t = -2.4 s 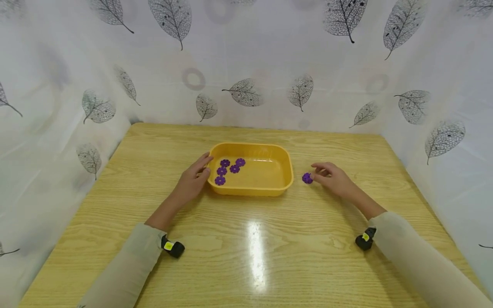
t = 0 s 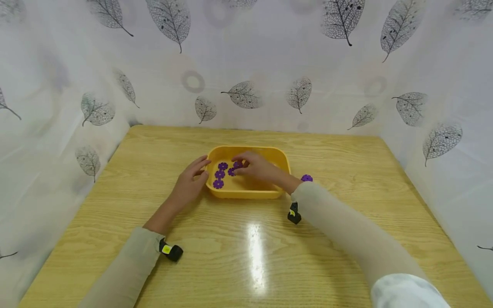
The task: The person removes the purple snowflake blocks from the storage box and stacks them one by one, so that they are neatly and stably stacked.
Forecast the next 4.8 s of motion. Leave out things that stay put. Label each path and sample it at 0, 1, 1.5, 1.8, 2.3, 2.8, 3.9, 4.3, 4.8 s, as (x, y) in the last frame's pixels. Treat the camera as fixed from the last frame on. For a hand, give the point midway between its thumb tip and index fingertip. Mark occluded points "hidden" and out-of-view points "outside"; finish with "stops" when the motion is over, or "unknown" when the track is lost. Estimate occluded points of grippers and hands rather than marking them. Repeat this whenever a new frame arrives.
right hand: (232, 167) (230, 174) (232, 176) (232, 175) (232, 175) (232, 176) (230, 177) (230, 177) (232, 170)

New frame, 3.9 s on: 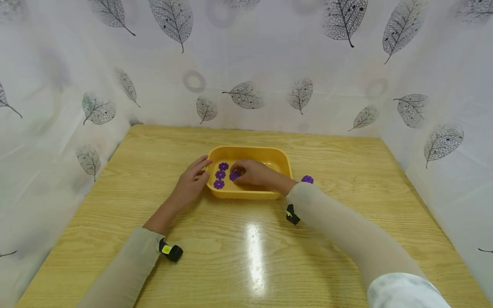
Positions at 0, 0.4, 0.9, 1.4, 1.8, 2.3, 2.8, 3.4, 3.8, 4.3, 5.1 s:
purple snowflake block: (234, 175) (234, 175) (234, 169) (254, 161) (280, 158) (299, 159) (309, 166) (310, 176) (309, 178) stops
right hand: (231, 177) (231, 178) (233, 170) (251, 163) (277, 159) (297, 160) (307, 167) (309, 176) (307, 178) (307, 179) (310, 175)

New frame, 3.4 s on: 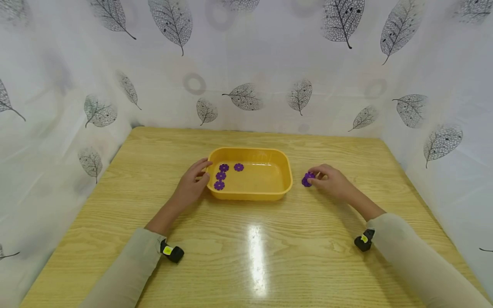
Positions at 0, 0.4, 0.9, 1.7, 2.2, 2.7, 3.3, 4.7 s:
right hand: (308, 177) (307, 179) (307, 180) (310, 176) (309, 164) (286, 153) (253, 156) (235, 167)

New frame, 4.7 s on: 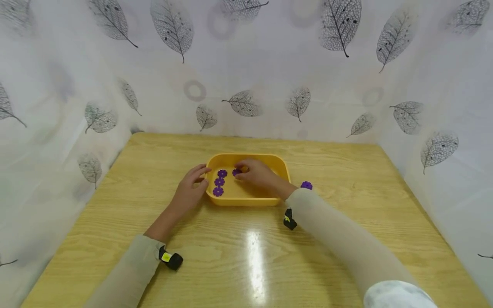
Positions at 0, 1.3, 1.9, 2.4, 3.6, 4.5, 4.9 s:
purple snowflake block: (236, 173) (237, 178) (236, 178) (236, 173) (277, 166) (306, 176) (309, 183)
right hand: (234, 173) (233, 180) (232, 180) (233, 175) (275, 168) (304, 178) (308, 184)

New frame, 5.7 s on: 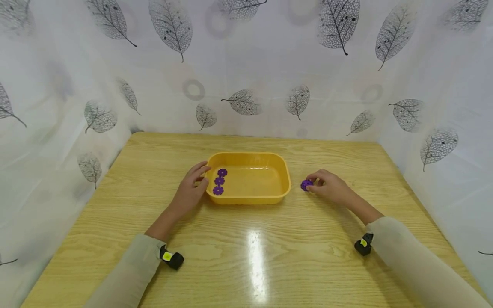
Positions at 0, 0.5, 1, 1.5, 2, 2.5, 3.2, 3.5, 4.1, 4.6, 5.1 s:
right hand: (307, 184) (307, 184) (307, 182) (309, 166) (279, 157) (250, 163) (224, 180) (220, 187) (218, 190) (219, 190) (222, 186)

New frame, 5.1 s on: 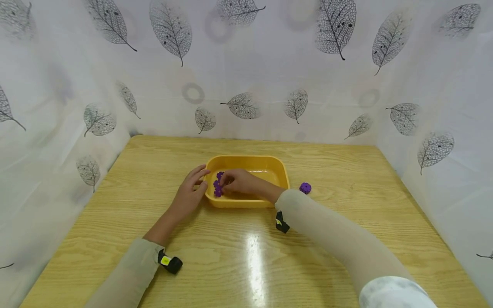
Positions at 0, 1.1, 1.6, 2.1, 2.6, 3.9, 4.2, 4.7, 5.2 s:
purple snowflake block: (219, 192) (219, 190) (220, 190) (219, 188) (220, 189) (252, 169) (269, 166) (295, 168) (307, 179)
right hand: (221, 189) (217, 191) (218, 190) (219, 187) (217, 191) (251, 170) (268, 167) (294, 169) (307, 179)

